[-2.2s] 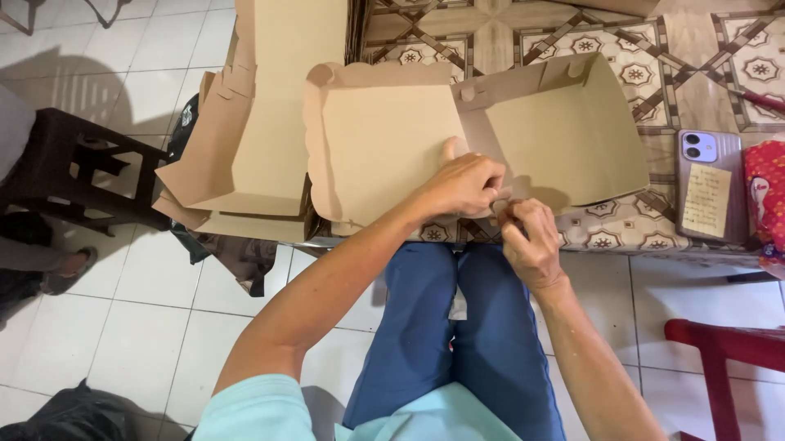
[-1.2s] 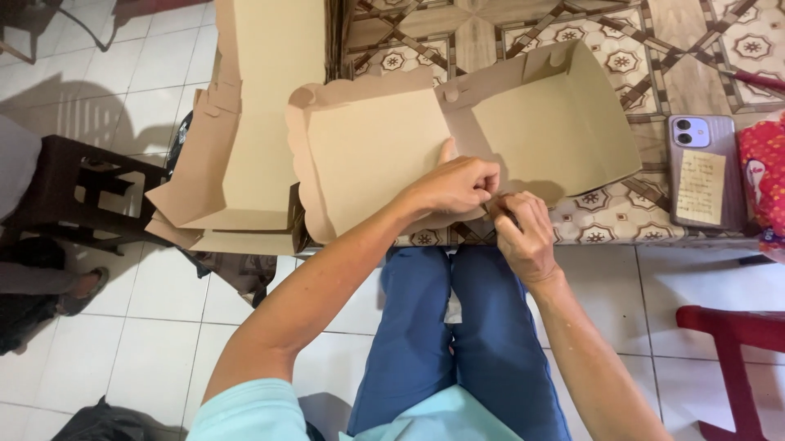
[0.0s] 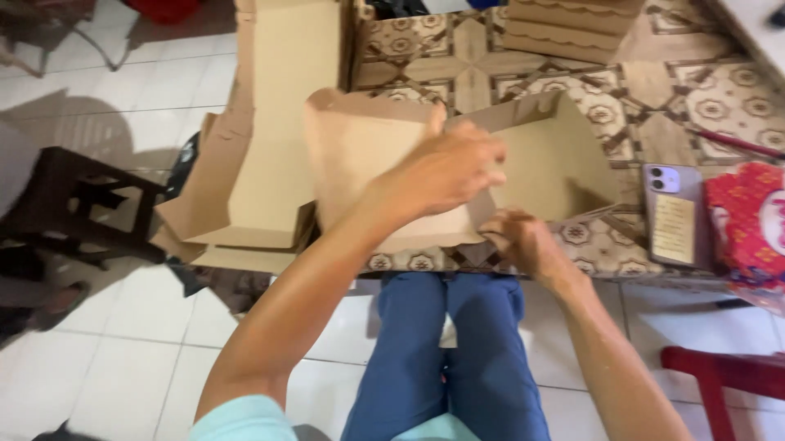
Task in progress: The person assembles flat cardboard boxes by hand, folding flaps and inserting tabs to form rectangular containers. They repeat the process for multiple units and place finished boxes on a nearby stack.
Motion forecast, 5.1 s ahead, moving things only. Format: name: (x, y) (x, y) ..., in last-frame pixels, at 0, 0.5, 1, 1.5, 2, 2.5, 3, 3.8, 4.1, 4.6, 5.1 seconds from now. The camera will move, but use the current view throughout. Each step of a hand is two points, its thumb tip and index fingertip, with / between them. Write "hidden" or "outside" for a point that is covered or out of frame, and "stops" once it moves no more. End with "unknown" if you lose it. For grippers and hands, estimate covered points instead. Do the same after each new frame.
brown cardboard box with scalloped lid: (472, 178) (436, 179) (411, 186) (412, 192) (416, 187) (412, 186) (415, 176) (423, 177) (452, 165) (465, 162) (487, 168)
left hand: (496, 177)/(502, 165) (320, 244)/(327, 245) (344, 250)/(334, 256) (342, 252)/(342, 257) (345, 256)/(340, 263) (345, 256)/(340, 262) (349, 272)/(346, 274) (322, 145)/(314, 124) (302, 85)/(294, 68) (404, 48)/(417, 19) (448, 70)/(459, 53)
right hand: (479, 237)/(480, 233) (379, 264)/(372, 242) (361, 257)/(354, 271) (353, 258)/(352, 275) (355, 256)/(355, 271) (355, 253)/(359, 268) (356, 268)/(349, 261) (416, 265)/(412, 260) (548, 184)/(567, 143) (536, 188)/(566, 149) (605, 103)/(616, 98)

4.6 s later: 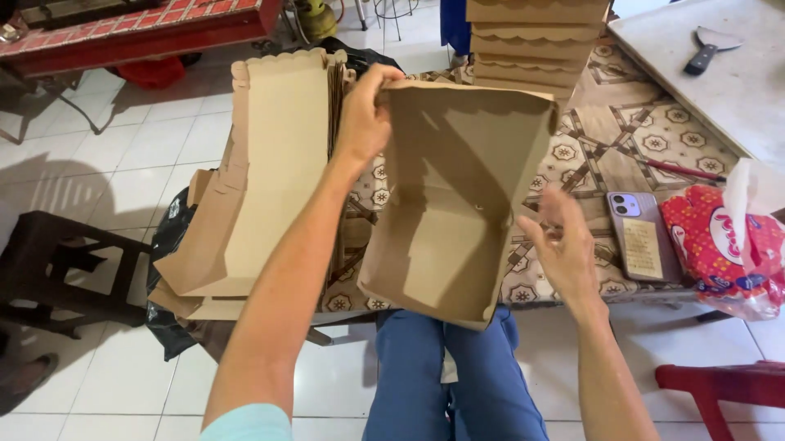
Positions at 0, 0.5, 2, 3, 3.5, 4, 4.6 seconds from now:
brown cardboard box with scalloped lid: (456, 202) (478, 206) (454, 218) (448, 228) (455, 228) (454, 219) (483, 235)
left hand: (395, 108)/(406, 86) (439, 126)/(447, 113) (533, 189)/(533, 183) (532, 200)/(533, 201) (523, 207)/(520, 202) (533, 225)/(525, 220) (456, 265)/(458, 264)
right hand: (522, 221)/(544, 185) (571, 146)/(579, 142) (549, 187)/(552, 186) (548, 200)/(541, 198) (542, 211)/(556, 186) (518, 234)/(541, 219) (552, 204)/(576, 158)

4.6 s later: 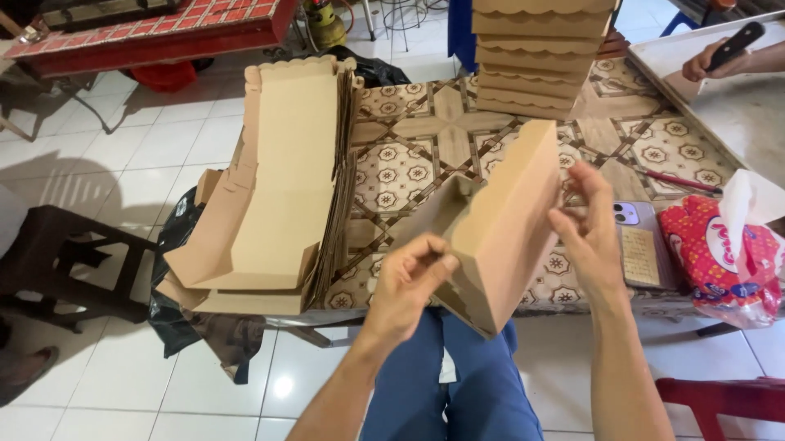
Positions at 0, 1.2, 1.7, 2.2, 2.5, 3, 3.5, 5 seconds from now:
brown cardboard box with scalloped lid: (485, 233) (455, 250) (467, 265) (474, 297) (479, 305) (489, 313) (487, 318) (464, 339)
left hand: (458, 261)/(460, 260) (402, 279)/(383, 264) (418, 221)/(410, 209) (416, 260)/(412, 244) (418, 257)/(414, 249) (421, 270)/(418, 253) (435, 330)/(433, 293) (455, 349)/(478, 313)
right hand: (551, 207)/(575, 164) (513, 243)/(537, 211) (496, 198)/(501, 214) (492, 217)/(505, 228) (498, 225)/(510, 238) (508, 218)/(493, 227) (549, 245)/(528, 235) (480, 270)/(485, 284)

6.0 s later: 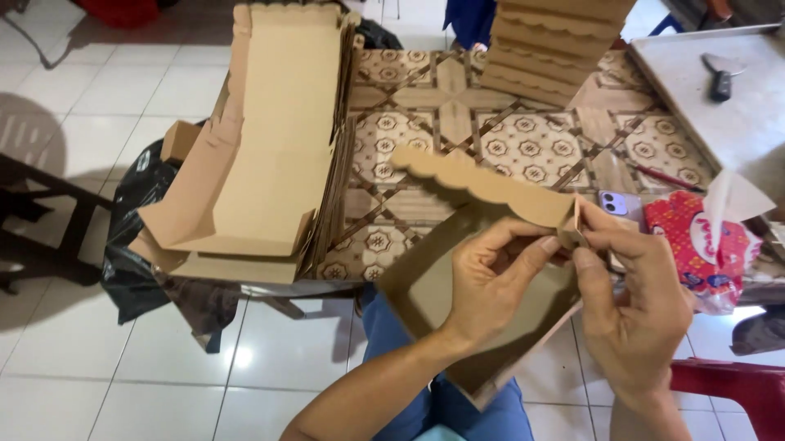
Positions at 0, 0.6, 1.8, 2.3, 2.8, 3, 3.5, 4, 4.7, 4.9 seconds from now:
brown cardboard box with scalloped lid: (485, 269) (481, 282) (539, 255) (479, 243) (464, 226) (463, 228) (460, 238) (476, 248) (482, 261) (480, 259)
left hand: (555, 245)/(557, 237) (554, 235)/(564, 211) (517, 236)/(525, 239) (405, 293)/(401, 256) (402, 240)/(390, 242) (401, 199)/(391, 216) (416, 183)/(399, 189) (426, 189)/(413, 182) (433, 208)/(432, 204) (429, 207)/(426, 205)
right hand: (588, 245)/(590, 237) (576, 241)/(582, 223) (609, 249)/(642, 188) (522, 279)/(528, 253) (531, 232)/(527, 222) (523, 184)/(519, 184) (501, 178)/(505, 181) (517, 166)/(522, 191) (497, 169)/(505, 185) (498, 174)/(508, 191)

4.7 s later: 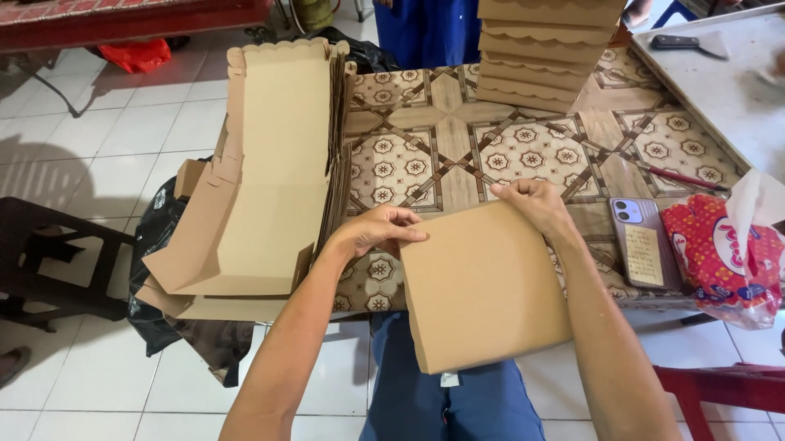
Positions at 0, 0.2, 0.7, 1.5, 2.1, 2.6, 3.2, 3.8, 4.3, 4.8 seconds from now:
brown cardboard box with scalloped lid: (486, 287) (484, 284) (484, 286) (479, 284) (469, 290) (476, 299) (476, 305) (481, 314) (487, 335) (463, 288)
left hand: (428, 237)/(429, 231) (425, 235)/(424, 231) (421, 224)/(417, 231) (415, 225)/(407, 226) (412, 231)/(405, 227) (412, 239)/(395, 233) (412, 243)/(412, 236) (424, 241)/(401, 233) (439, 283)/(436, 258) (407, 269)/(402, 245)
right hand: (495, 189)/(505, 204) (497, 193)/(509, 210) (504, 193)/(516, 217) (497, 194)/(510, 218) (501, 203)/(506, 216) (520, 251)/(521, 241) (518, 270)/(526, 241) (517, 258)/(525, 238) (512, 252)/(504, 224) (519, 209)/(510, 205)

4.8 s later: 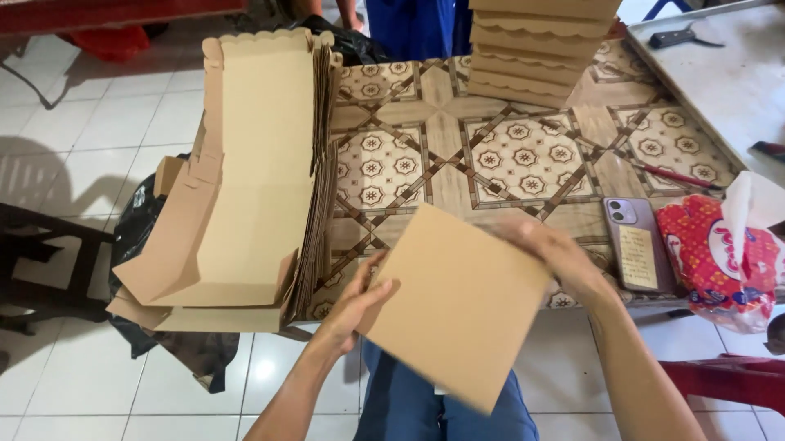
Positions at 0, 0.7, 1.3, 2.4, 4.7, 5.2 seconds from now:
brown cardboard box with scalloped lid: (451, 304) (398, 115) (402, 84) (456, 71) stops
flat cardboard box blank: (243, 178) (243, 178) (243, 178) (243, 178) (413, 286) (463, 254)
stack of assembled cardboard boxes: (537, 47) (537, 47) (548, 35) (582, 22) stops
left hand: (394, 281)/(389, 254) (402, 159)/(366, 171) (411, 125)/(379, 146) (501, 173)/(500, 159) outside (426, 400)/(432, 397)
right hand: (509, 217)/(501, 211) (546, 126)/(548, 125) (553, 101)/(556, 102) (606, 130)/(610, 125) (486, 345)/(492, 325) (529, 315)/(540, 299)

